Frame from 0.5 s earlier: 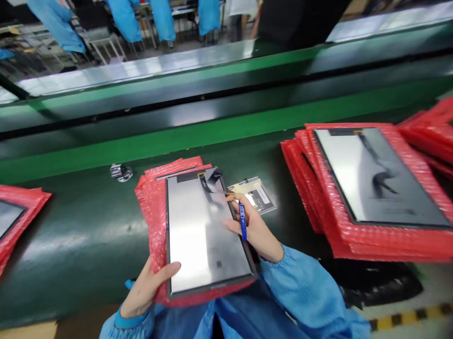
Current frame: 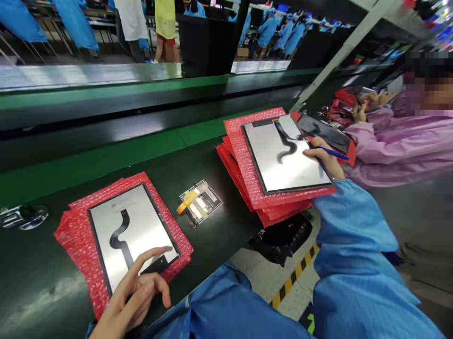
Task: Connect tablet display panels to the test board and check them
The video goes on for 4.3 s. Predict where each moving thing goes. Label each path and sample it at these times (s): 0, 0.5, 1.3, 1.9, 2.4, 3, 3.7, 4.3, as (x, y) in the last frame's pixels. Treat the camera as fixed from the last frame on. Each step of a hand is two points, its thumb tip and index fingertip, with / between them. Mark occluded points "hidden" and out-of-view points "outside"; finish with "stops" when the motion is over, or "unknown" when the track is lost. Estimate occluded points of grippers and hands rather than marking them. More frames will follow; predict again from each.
blue pen: (330, 151) (270, 190) (171, 255) (181, 213) (168, 215) (161, 221) (158, 226) (156, 235)
tablet display panel on red bubble sleeve: (285, 154) (194, 201) stops
tablet display panel with black flex cable: (133, 239) (133, 239) (130, 235) (123, 240) (120, 238) (124, 235) (128, 235) (128, 235)
left hand: (154, 271)/(162, 248) (94, 237)/(104, 228) (122, 226)/(131, 210) (129, 228)/(138, 224) (123, 254)/(144, 238) (134, 229)/(141, 240) (139, 232)/(147, 240) (142, 237)/(144, 250)

